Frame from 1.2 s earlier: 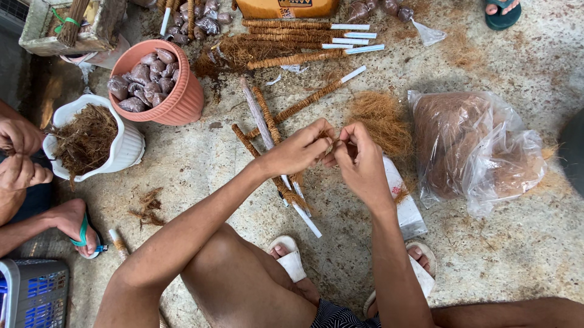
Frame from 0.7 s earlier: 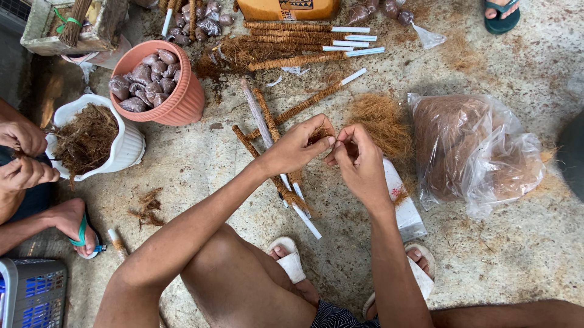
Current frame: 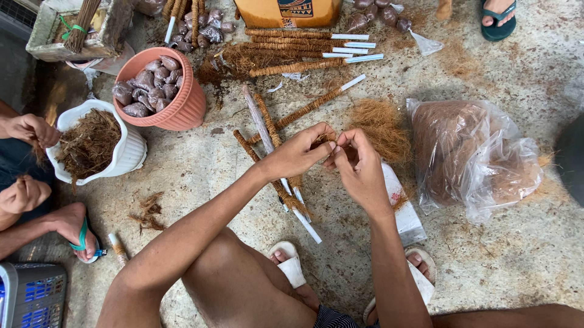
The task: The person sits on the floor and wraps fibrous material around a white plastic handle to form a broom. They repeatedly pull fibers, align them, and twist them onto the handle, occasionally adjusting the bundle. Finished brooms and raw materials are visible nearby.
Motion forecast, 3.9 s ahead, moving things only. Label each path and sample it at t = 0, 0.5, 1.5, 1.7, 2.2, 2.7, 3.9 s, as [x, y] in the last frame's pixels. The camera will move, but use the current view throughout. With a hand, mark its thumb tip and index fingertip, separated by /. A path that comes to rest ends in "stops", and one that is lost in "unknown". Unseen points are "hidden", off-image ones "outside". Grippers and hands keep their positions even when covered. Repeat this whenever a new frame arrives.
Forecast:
left hand: [330, 146]/[334, 147] [327, 144]/[333, 140] [331, 142]/[330, 131] [336, 143]/[339, 147] [338, 141]/[341, 146] [331, 134]/[337, 139] [334, 133]/[337, 146]
right hand: [339, 150]/[337, 147] [338, 152]/[335, 150] [340, 148]/[338, 149] [340, 148]/[336, 149] [340, 147]/[337, 148] [341, 144]/[340, 145] [352, 136]/[353, 136]

